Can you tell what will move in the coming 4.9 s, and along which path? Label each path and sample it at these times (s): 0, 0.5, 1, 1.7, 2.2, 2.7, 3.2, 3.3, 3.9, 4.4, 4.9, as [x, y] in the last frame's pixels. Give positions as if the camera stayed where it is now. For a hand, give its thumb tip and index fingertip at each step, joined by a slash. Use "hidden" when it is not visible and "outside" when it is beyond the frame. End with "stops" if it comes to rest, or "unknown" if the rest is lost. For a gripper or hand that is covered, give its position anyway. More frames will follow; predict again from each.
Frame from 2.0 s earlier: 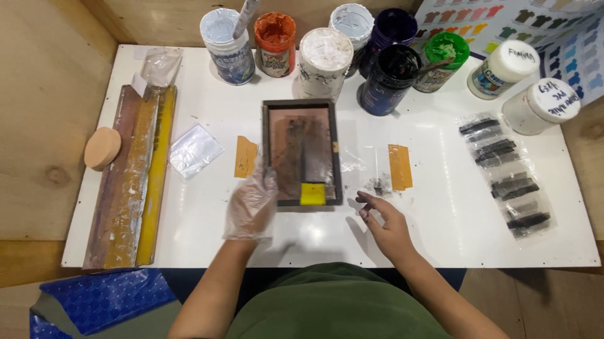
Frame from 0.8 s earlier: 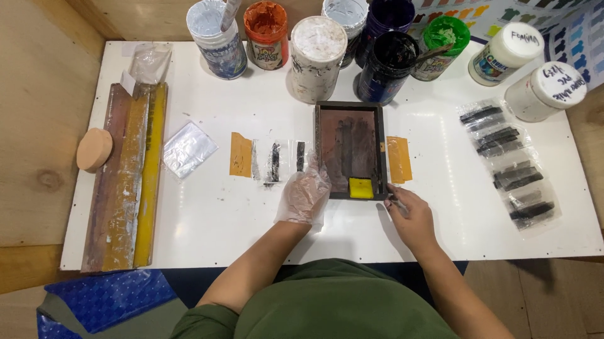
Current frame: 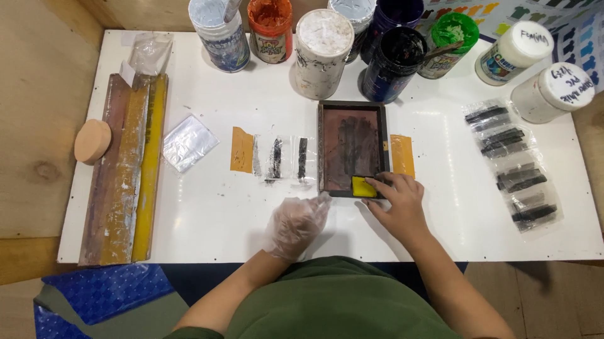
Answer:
small yellow squeegee: [364, 186] [364, 187] [371, 158] [360, 149] [365, 151] [356, 160] [355, 166] [359, 150] [353, 112] [350, 149] [340, 126]
left hand: [324, 208]/[320, 199] [317, 208]/[313, 209] [337, 205]/[335, 195] [339, 205]/[337, 206] [340, 202]/[334, 204] [337, 198]/[329, 197] [330, 193]/[322, 191] [330, 192]/[321, 191] [326, 187]/[319, 186] [321, 183]/[318, 185] [316, 177]/[316, 183]
right hand: [368, 200]/[369, 182] [367, 200]/[365, 185] [383, 160]/[381, 153] [368, 148]/[366, 136] [370, 152]/[372, 142] [359, 162]/[363, 152] [361, 166]/[361, 155] [364, 155]/[363, 146] [356, 109]/[352, 102] [351, 146]/[344, 139] [339, 124]/[335, 118]

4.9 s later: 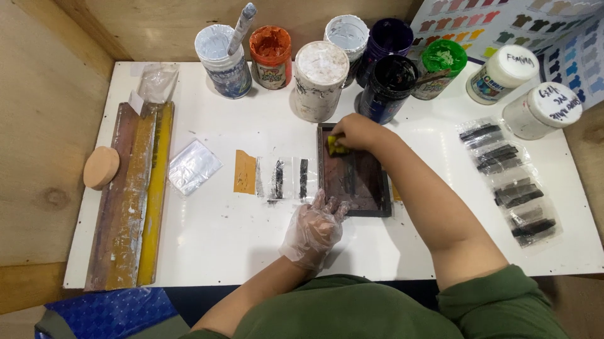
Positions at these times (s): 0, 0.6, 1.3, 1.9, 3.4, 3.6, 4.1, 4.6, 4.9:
small yellow squeegee: [337, 145] [357, 141] [357, 154] [357, 167] [349, 177] [360, 175] [349, 174] [355, 148] [353, 177]
left hand: [315, 196]/[315, 202] [311, 193]/[316, 202] [309, 199]/[324, 186] [313, 199]/[327, 196] [318, 196]/[332, 189] [320, 196]/[332, 188] [310, 206]/[325, 196] [310, 207]/[326, 190] [310, 206]/[325, 190]
right hand: [337, 143]/[332, 137] [360, 143]/[358, 134] [360, 152]/[364, 146] [359, 166]/[364, 162] [360, 176]/[354, 174] [369, 172]/[367, 171] [359, 176]/[356, 178] [365, 151]/[364, 150] [362, 181]/[359, 178]

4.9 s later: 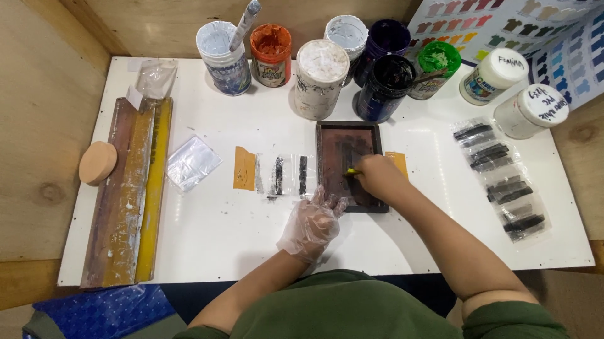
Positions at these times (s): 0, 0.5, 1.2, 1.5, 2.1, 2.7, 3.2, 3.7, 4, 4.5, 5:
small yellow squeegee: [352, 172] [355, 142] [355, 157] [354, 172] [347, 159] [345, 133] [347, 165] [336, 140] [337, 175] [329, 163] [342, 186]
left hand: [310, 200]/[324, 185] [312, 199]/[324, 184] [311, 197]/[325, 184] [312, 200]/[326, 188] [317, 196]/[335, 187] [308, 191]/[308, 204] [309, 192]/[308, 204] [310, 191]/[309, 201] stops
right hand: [361, 177]/[358, 174] [361, 144]/[358, 136] [358, 155]/[363, 152] [358, 172]/[362, 166] [355, 161]/[356, 158] [348, 131]/[345, 126] [346, 165]/[345, 162] [338, 140]/[336, 133] [340, 175]/[335, 170] [331, 163]/[325, 156] [351, 184]/[345, 182]

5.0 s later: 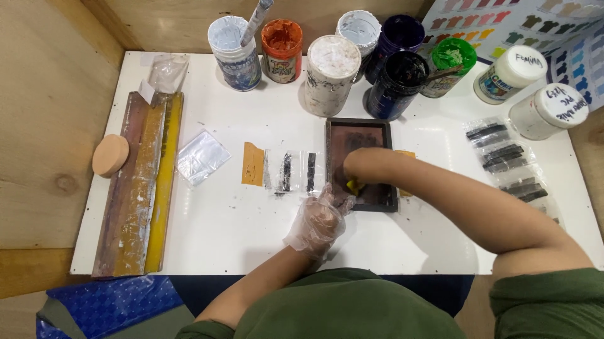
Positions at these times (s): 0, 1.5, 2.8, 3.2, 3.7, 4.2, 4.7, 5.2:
small yellow squeegee: [354, 186] [381, 200] [373, 162] [366, 153] [374, 145] [414, 156] [361, 186] [357, 160]
left hand: [325, 189]/[322, 197] [331, 188]/[327, 194] [338, 191]/[333, 193] [341, 193]/[335, 195] [342, 193]/[335, 193] [342, 193]/[335, 193] [343, 193]/[337, 192] [347, 194]/[341, 192]
right hand: [363, 185]/[356, 182] [392, 201]/[382, 197] [376, 166]/[376, 157] [371, 160]/[371, 150] [373, 149]/[377, 141] [414, 157]/[417, 151] [371, 189]/[368, 184] [366, 162]/[363, 157]

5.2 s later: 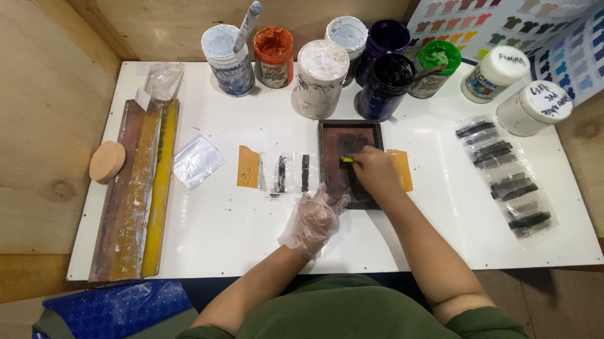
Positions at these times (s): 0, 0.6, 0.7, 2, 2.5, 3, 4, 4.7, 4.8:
small yellow squeegee: [347, 160] [353, 161] [355, 159] [397, 154] [392, 157] [390, 158] [391, 158] [371, 156] [357, 169]
left hand: [337, 193]/[331, 191] [322, 202]/[320, 196] [319, 204]/[317, 197] [312, 190]/[323, 191] [311, 199]/[322, 201] [316, 213]/[316, 204] [319, 209]/[313, 202] [323, 218]/[317, 203] [320, 212]/[313, 203]
right hand: [356, 162]/[353, 158] [359, 164]/[357, 159] [361, 166]/[360, 160] [404, 153]/[401, 149] [399, 155]/[396, 151] [396, 157]/[393, 152] [395, 157]/[392, 152] [373, 158]/[377, 158] [364, 173]/[364, 167]

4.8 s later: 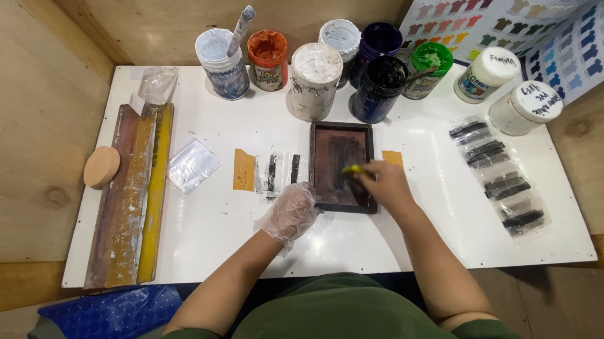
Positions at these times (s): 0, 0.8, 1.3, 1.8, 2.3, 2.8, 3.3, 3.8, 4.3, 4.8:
small yellow squeegee: [354, 170] [396, 145] [346, 193] [346, 202] stops
left hand: [318, 213]/[310, 204] [321, 206]/[322, 192] [318, 202]/[319, 197] [317, 206]/[317, 199] [314, 195]/[313, 194] [314, 198]/[316, 192] [314, 199]/[314, 195] [310, 199]/[310, 200] [307, 197]/[303, 203] [305, 184]/[305, 182]
right hand: [361, 174]/[361, 168] [402, 149]/[393, 142] [354, 197]/[353, 193] [352, 215]/[349, 204] [353, 215]/[351, 205] [354, 213]/[349, 199] [346, 220]/[344, 198] [365, 175]/[375, 161] [369, 177]/[379, 174] [371, 177]/[382, 177]

